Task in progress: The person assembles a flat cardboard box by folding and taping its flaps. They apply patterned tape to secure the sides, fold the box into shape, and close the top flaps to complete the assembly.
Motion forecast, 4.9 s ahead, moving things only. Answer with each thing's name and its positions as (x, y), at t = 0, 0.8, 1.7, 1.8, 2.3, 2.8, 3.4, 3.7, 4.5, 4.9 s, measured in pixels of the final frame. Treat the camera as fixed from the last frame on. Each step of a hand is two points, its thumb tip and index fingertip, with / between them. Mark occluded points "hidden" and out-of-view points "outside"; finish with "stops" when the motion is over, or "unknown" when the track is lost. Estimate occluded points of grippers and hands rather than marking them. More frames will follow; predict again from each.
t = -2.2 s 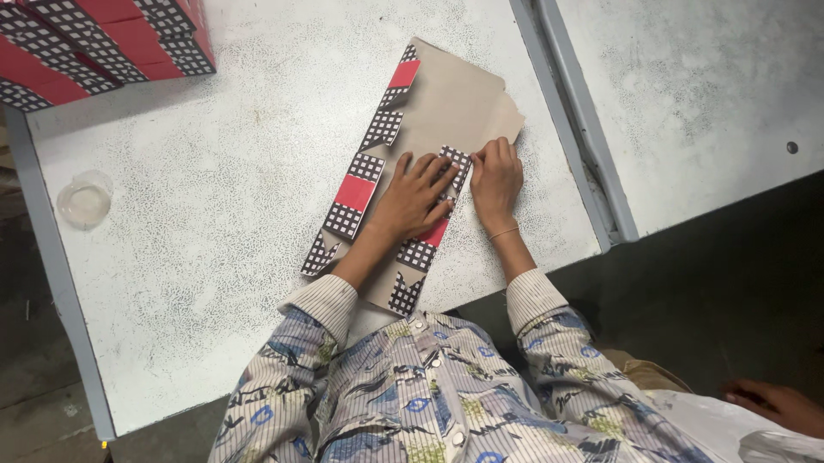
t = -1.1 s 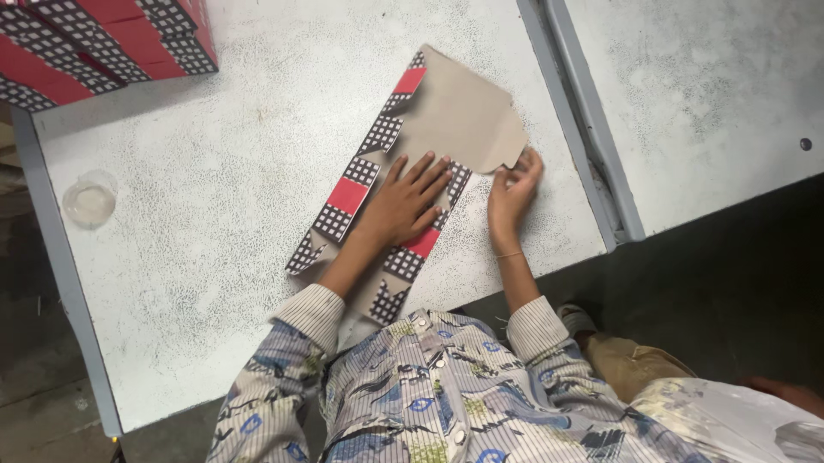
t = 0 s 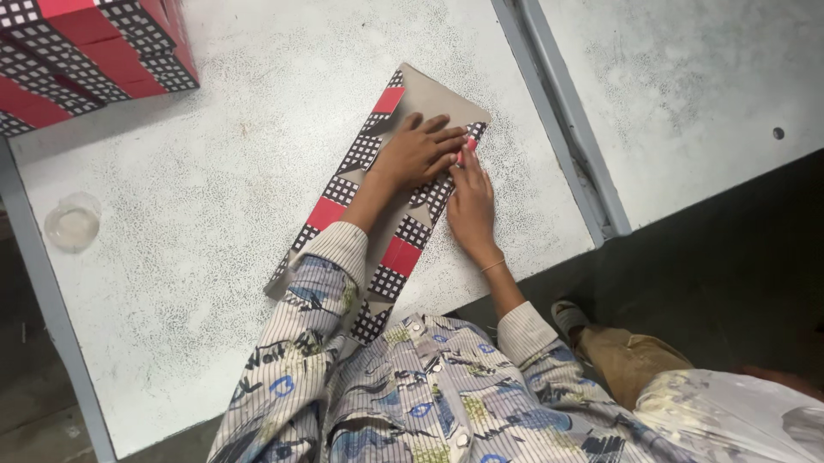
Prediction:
red and black checkered cardboard box: (382, 199) (376, 199) (381, 198) (382, 201) (381, 207) (377, 204) (357, 259) stops
left hand: (455, 160)/(466, 138) (458, 156)/(469, 121) (451, 150)/(467, 122) (452, 150)/(464, 120) (431, 227)/(439, 182) (410, 231)/(434, 197) (402, 172)/(424, 141) (411, 157)/(433, 145) (400, 176)/(394, 133) (399, 173)/(390, 136)
right hand: (457, 192)/(454, 163) (481, 122)/(489, 123) (451, 188)/(459, 189) (449, 190)/(458, 191) (464, 137)/(484, 124) (485, 180)/(494, 141) (462, 214)/(471, 188) (454, 200)/(468, 176) (449, 203)/(448, 185) (449, 203)/(446, 186)

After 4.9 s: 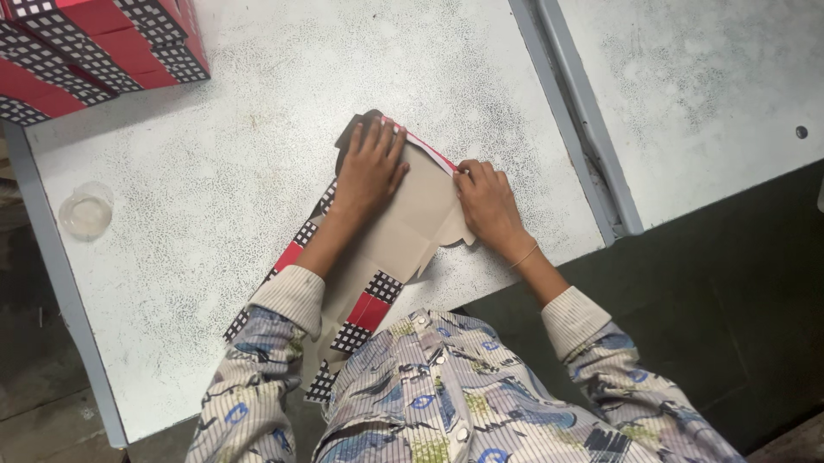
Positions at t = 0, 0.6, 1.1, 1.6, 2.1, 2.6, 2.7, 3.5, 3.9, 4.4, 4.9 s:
red and black checkered cardboard box: (366, 250) (366, 247) (370, 248) (372, 250) (374, 253) (357, 266) (355, 267) (416, 248) (412, 253) (426, 250) (435, 226)
left hand: (410, 164)/(401, 126) (408, 164)/(393, 127) (409, 163)/(389, 122) (411, 166)/(391, 126) (409, 166)/(396, 127) (325, 292)/(276, 252) (302, 310)/(269, 275) (353, 222)/(352, 218) (361, 219)/(357, 215) (368, 248)/(363, 222) (425, 305)/(426, 297)
right hand: (459, 195)/(456, 177) (397, 117)/(403, 114) (399, 123)/(410, 118) (440, 155)/(455, 150) (488, 198)/(503, 193) (388, 185)/(371, 169) (358, 197)/(332, 187) (401, 192)/(385, 201) (395, 197)/(382, 203) (450, 242)/(421, 211) (475, 282)/(473, 279)

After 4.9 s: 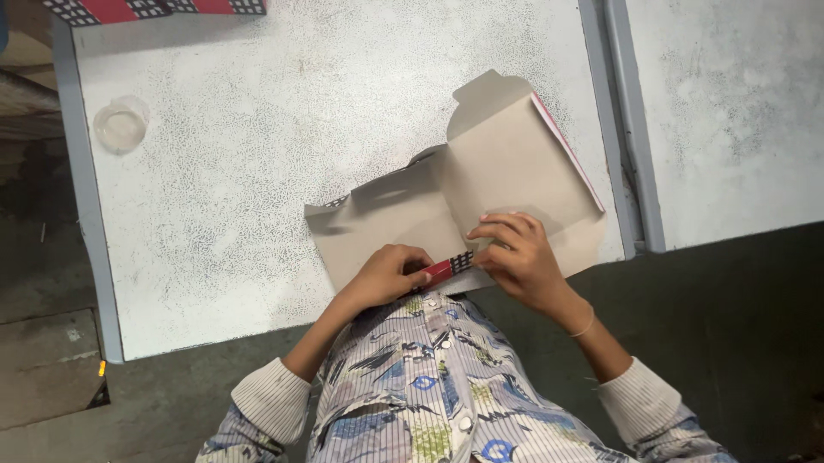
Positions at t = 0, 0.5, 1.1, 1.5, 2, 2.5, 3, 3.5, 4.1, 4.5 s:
red and black checkered cardboard box: (453, 203) (460, 179) (443, 143) (444, 140) (445, 141) (472, 119) (474, 137) (467, 143) (457, 152) (461, 153)
left hand: (428, 281)/(430, 273) (456, 262)/(447, 246) (438, 213)/(449, 190) (328, 240)/(353, 217) (400, 230)/(405, 224) (435, 219)/(464, 202) (466, 209)/(462, 201) (475, 232)/(483, 228) (480, 235)/(481, 236) (487, 243)/(485, 234)
right hand: (483, 266)/(483, 262) (476, 240)/(478, 240) (496, 230)/(469, 218) (480, 276)/(478, 274) (567, 228)/(551, 215) (470, 240)/(469, 223) (509, 221)/(518, 222) (496, 234)/(503, 234) (507, 249)/(517, 248) (511, 248)/(513, 245)

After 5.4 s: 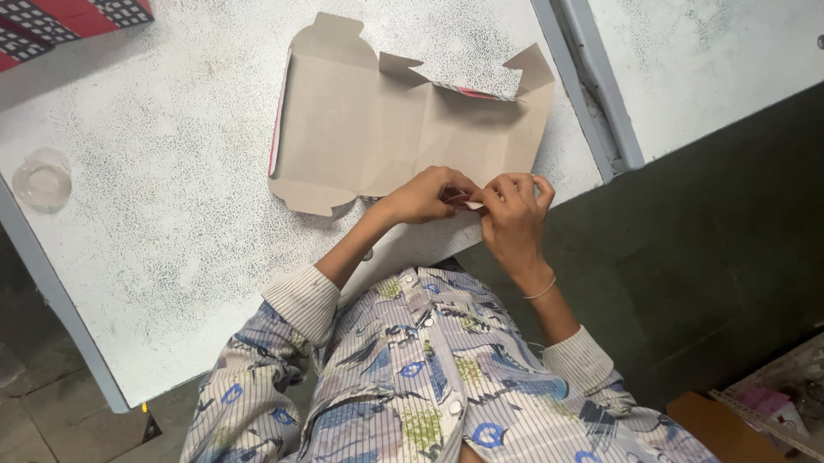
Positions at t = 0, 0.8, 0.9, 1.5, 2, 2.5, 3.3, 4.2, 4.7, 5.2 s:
red and black checkered cardboard box: (409, 126) (400, 137) (405, 137) (402, 140) (394, 143) (364, 172) (370, 181) (344, 154) (391, 149) (435, 163)
left hand: (453, 216)/(477, 198) (451, 131)/(471, 91) (454, 110)/(472, 76) (460, 93)/(471, 78) (399, 87)/(404, 50) (394, 123)/(394, 121) (406, 133)/(409, 118) (322, 74)/(330, 67) (328, 103)/(303, 44) (359, 73)/(357, 51)
right hand: (485, 207)/(475, 201) (532, 106)/(565, 65) (524, 94)/(542, 62) (510, 94)/(503, 89) (505, 109)/(488, 100) (460, 133)/(430, 133) (455, 125)/(428, 114) (507, 117)/(502, 110) (454, 136)/(461, 116) (482, 116)/(464, 103)

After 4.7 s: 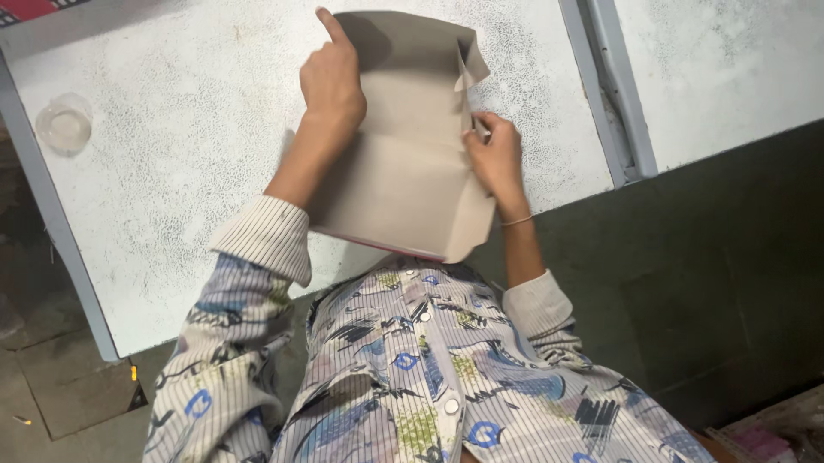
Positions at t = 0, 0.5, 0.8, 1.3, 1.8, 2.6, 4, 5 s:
red and black checkered cardboard box: (399, 139) (443, 158) (452, 161) (449, 173) (456, 173) (444, 170) (442, 167) (446, 128)
left hand: (339, 85)/(317, 20) (372, 55)/(372, 31) (440, 58)/(458, 37) (430, 73)/(435, 62) (430, 85)/(429, 82) (434, 83)/(436, 75) (420, 82)/(427, 67) (399, 51)/(402, 46)
right hand: (465, 131)/(474, 112) (496, 113)/(479, 98) (496, 101)/(477, 87) (474, 109)/(479, 84) (504, 100)/(501, 92) (451, 88)/(454, 87) (463, 79)/(449, 59) (451, 212)/(452, 196)

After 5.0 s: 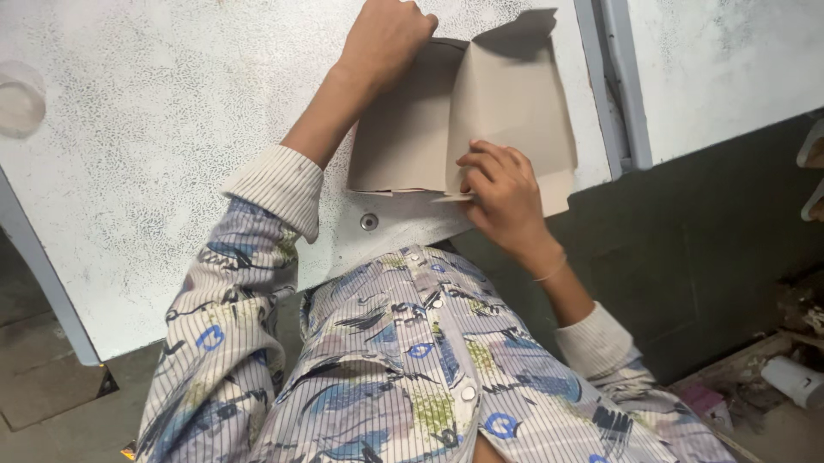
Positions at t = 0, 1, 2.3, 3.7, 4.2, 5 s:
red and black checkered cardboard box: (461, 118) (462, 123) (415, 132) (420, 180) (417, 180) (406, 153)
left hand: (413, 34)/(416, 30) (408, 37)/(413, 33) (342, 188)/(317, 132) (324, 214)/(355, 195) (353, 252)/(359, 205) (360, 214)/(353, 171)
right hand: (464, 205)/(468, 189) (432, 194)/(411, 178) (466, 175)/(473, 152) (479, 193)/(497, 177) (503, 204)/(506, 164) (465, 205)/(481, 142)

